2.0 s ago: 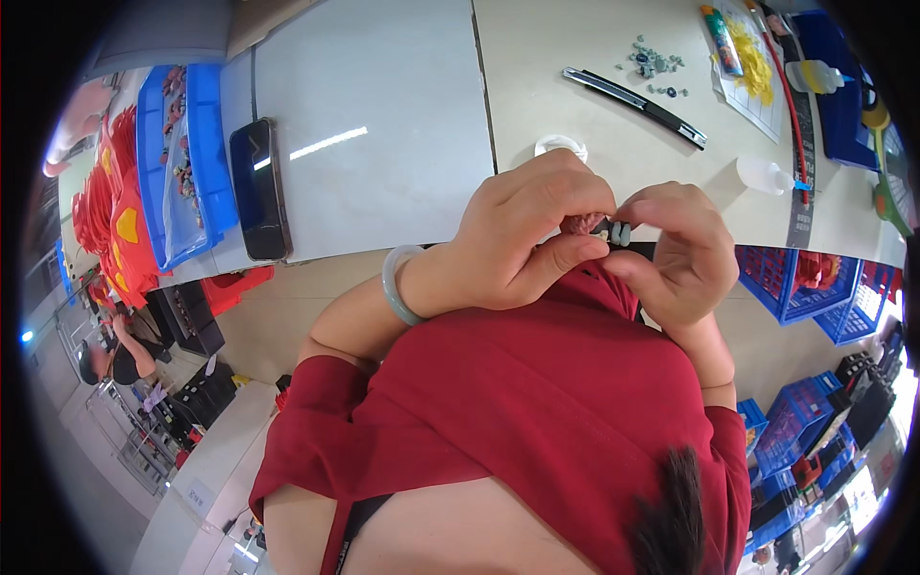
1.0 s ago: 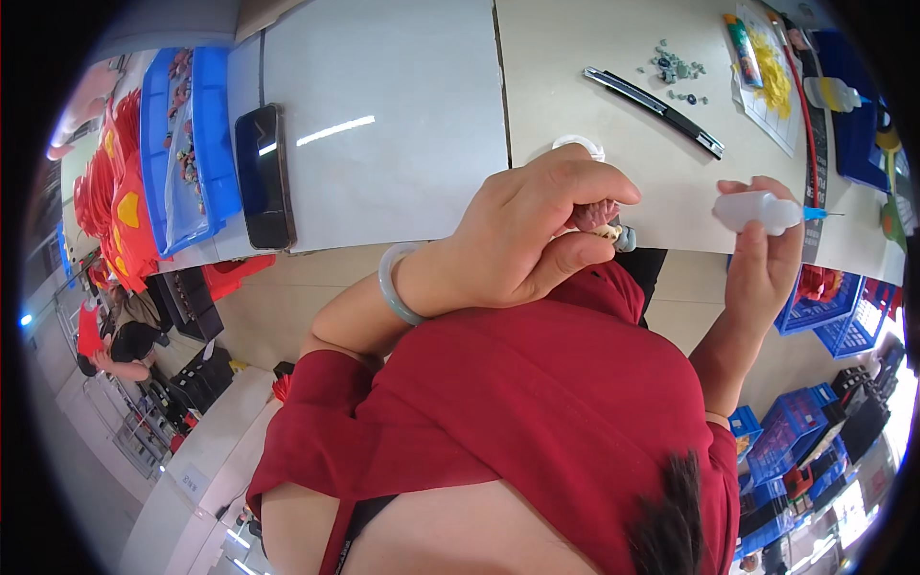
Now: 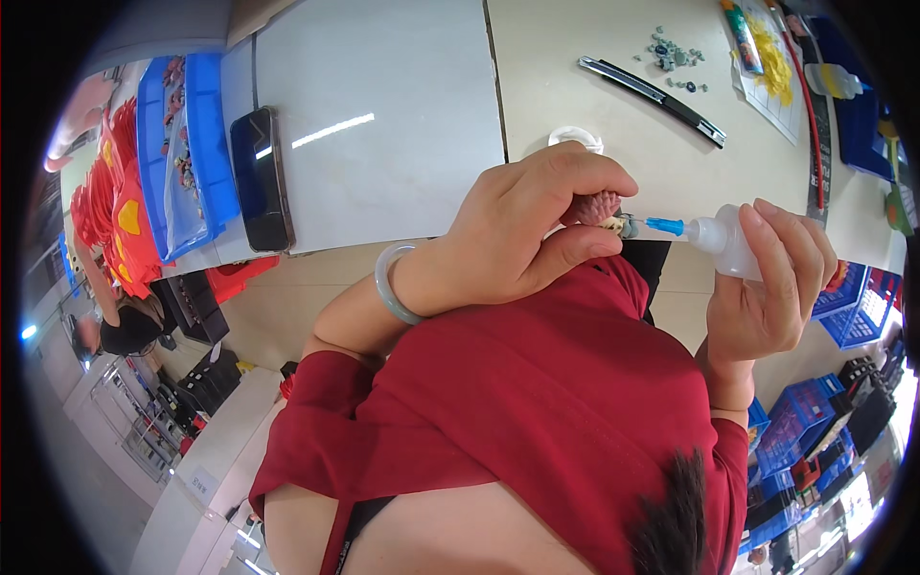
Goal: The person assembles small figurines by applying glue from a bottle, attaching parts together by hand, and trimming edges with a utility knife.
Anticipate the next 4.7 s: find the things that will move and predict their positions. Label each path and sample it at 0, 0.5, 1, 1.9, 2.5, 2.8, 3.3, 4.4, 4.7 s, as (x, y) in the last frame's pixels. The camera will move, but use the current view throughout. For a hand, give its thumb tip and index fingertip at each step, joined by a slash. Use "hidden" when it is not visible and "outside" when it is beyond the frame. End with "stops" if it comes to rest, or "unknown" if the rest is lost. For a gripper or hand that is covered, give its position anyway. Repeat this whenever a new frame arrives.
small pink-haired figurine: (605, 214) (605, 212) (607, 214) (560, 195) (496, 141) (494, 166) (484, 175) (511, 175) (510, 181)
white glue bottle with blue needle tip: (730, 240) (732, 240) (735, 247) (784, 171) (784, 163) stops
green and orange lighter: (743, 39) (743, 39) (743, 39) (743, 39) (743, 39) (740, 18) (795, 149) (831, 197) (834, 199)
left hand: (619, 248)/(623, 183) (622, 247)/(626, 182) (625, 250)/(625, 184) (575, 218)/(571, 189) (472, 124)/(503, 125) (477, 159)/(505, 154) (467, 167)/(497, 157) (495, 169)/(517, 163) (498, 174)/(519, 169)
right hand: (726, 231)/(736, 206) (727, 232)/(738, 207) (737, 242)/(742, 216) (765, 166)/(786, 154) (695, 189)/(682, 170) (731, 42)/(731, 11) (788, 155)/(800, 118) (853, 192)/(828, 208) (854, 195)/(828, 209)

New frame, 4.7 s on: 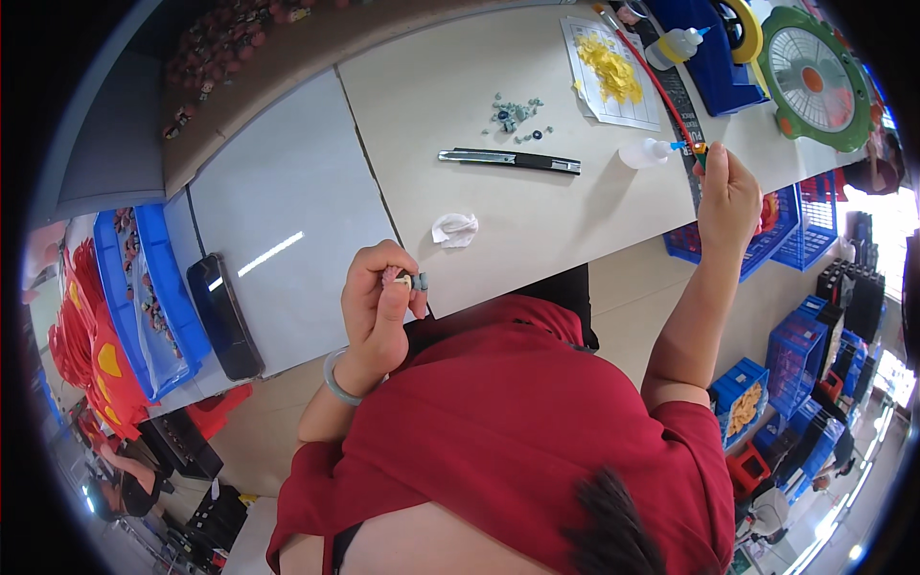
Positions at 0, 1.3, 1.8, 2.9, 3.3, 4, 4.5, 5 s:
small pink-haired figurine: (404, 279) (439, 280) (438, 284) (439, 301) (432, 314) (446, 303) stops
white glue bottle with blue needle tip: (644, 154) (649, 151) (650, 154) (602, 208) (544, 258) (545, 260) (547, 264) (549, 270)
green and orange lighter: (701, 157) hidden hidden (644, 172) stops
left hand: (393, 277)/(409, 267) (431, 301)/(438, 253) (437, 307)/(442, 252) (442, 322)/(441, 286) (423, 334)/(441, 304) (450, 328)/(450, 282) stops
right hand: (716, 141)/(701, 168) (634, 150)/(644, 132) (648, 149)/(646, 137) (604, 206)/(593, 182) (533, 280)/(529, 234) (555, 253)/(539, 228) (566, 252)/(548, 233) (583, 261)/(554, 244)

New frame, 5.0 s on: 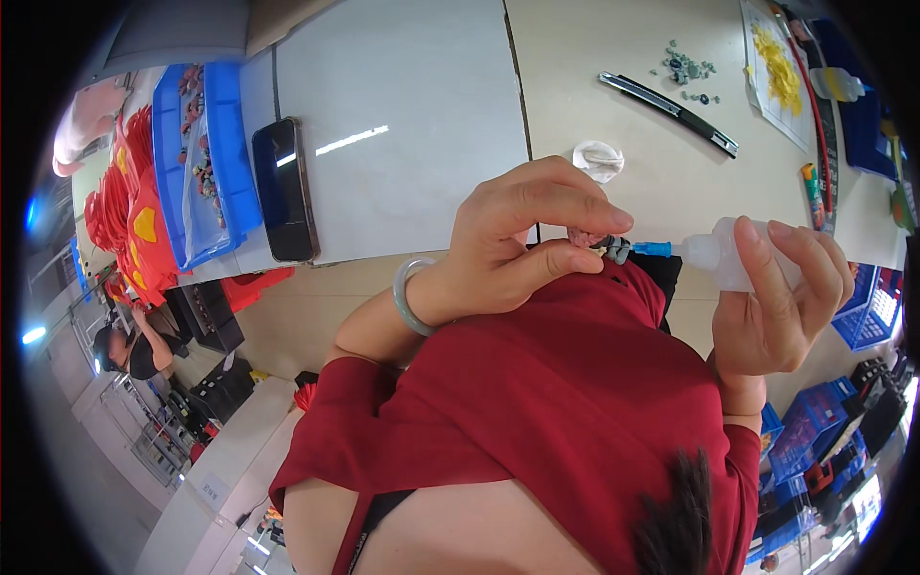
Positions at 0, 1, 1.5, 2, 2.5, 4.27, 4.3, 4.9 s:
small pink-haired figurine: (599, 244) (596, 227) (592, 199) (621, 225) (628, 240) (599, 182) (600, 182) (612, 205)
white glue bottle with blue needle tip: (735, 254) (772, 234) (785, 174) stops
black and silver utility knife: (671, 111) (671, 111) (671, 111) (671, 111) (671, 111) (695, 165) (695, 168) (715, 248)
left hand: (594, 275)/(613, 223) (587, 252)/(607, 201) (581, 204)/(615, 184) (627, 246)/(627, 203) (621, 212)/(628, 211) (604, 220)/(598, 136) (607, 222)/(602, 135) (609, 256)/(628, 151)
right hand: (736, 254)/(735, 226) (750, 224)/(778, 188) (771, 163)/(785, 152) (643, 251)/(677, 206) (621, 236)/(632, 202) (685, 193)/(702, 194) (687, 198)/(704, 199) (698, 247)/(716, 212)

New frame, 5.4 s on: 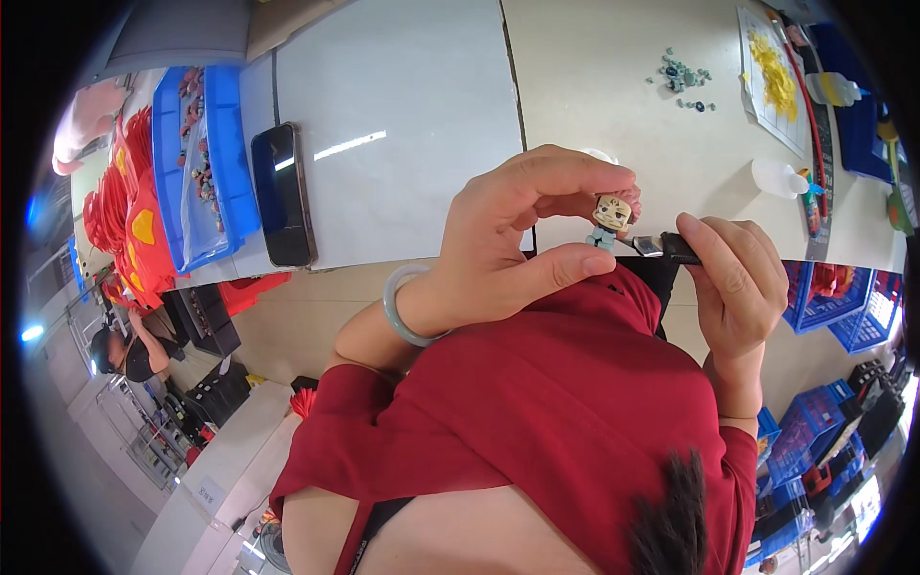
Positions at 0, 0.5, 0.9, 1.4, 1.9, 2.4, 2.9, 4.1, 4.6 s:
small pink-haired figurine: (611, 218) (614, 222) (614, 219) (610, 207) (609, 209) (618, 212) (614, 206) (614, 201) (597, 190)
black and silver utility knife: (681, 249) (683, 250) (683, 247) (696, 258) (677, 245) (725, 251) (682, 244) (667, 150) (668, 150)
left hand: (603, 272)/(621, 170) (606, 275)/(625, 174) (604, 266)/(624, 174) (603, 262)/(610, 161) (600, 261)/(611, 159) (609, 256)/(620, 163) (607, 251)/(619, 160) (569, 187)/(625, 152) (604, 233)/(605, 138)
right hand: (681, 256)/(680, 214) (681, 252)/(681, 214) (679, 250)/(680, 214) (698, 250)/(706, 217) (666, 252)/(676, 210) (696, 248)/(714, 212) (678, 246)/(683, 212) (682, 170)/(670, 136) (678, 165)/(670, 134)

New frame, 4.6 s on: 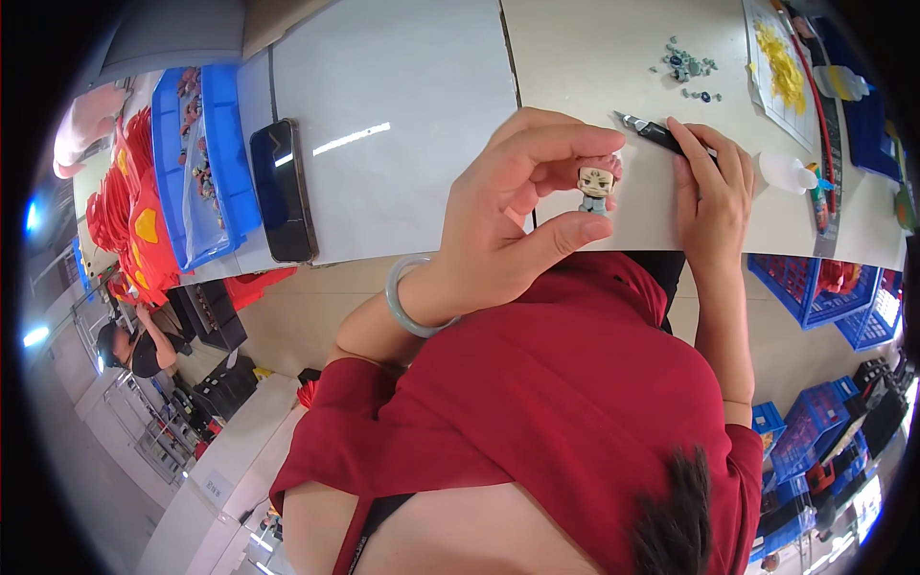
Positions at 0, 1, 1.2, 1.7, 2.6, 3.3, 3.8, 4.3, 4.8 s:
small pink-haired figurine: (597, 184) (603, 185) (436, 101) hidden hidden hidden hidden hidden hidden
small pink-haired figurine: hidden hidden hidden hidden hidden (543, 120) (554, 141) (492, 182) hidden
left hand: (604, 229)/(605, 129) (583, 219)/(597, 125) (433, 130)/(431, 57) outside outside (542, 138)/(547, 97) (573, 165)/(566, 124) (505, 199)/(494, 161) unknown

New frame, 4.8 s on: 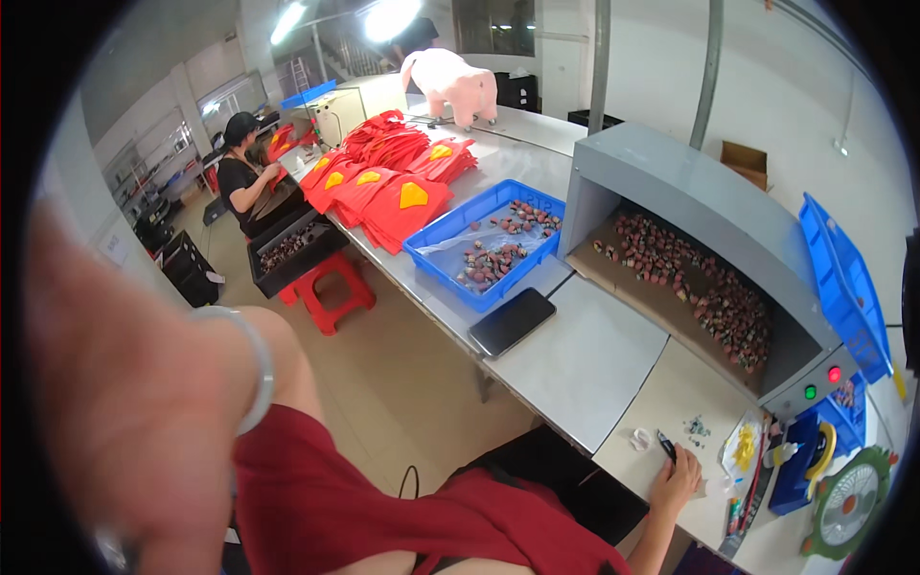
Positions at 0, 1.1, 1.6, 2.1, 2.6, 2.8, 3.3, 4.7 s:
small pink-haired figurine: hidden hidden hidden hidden hidden hidden (595, 463) (649, 423)
left hand: (253, 448)/(157, 429) (85, 427)/(47, 344) outside/(196, 539) (566, 412)/(574, 378) (560, 449)/(525, 334) (569, 423)/(535, 311) (602, 433)/(617, 422) (652, 404)/(665, 393)
right hand: (671, 462)/(680, 447) (660, 469)/(670, 455) (667, 461)/(673, 446) (670, 467)/(681, 450) (671, 508)/(762, 514) (653, 513)/(722, 511) (581, 469)/(597, 444) (635, 433)/(664, 405)

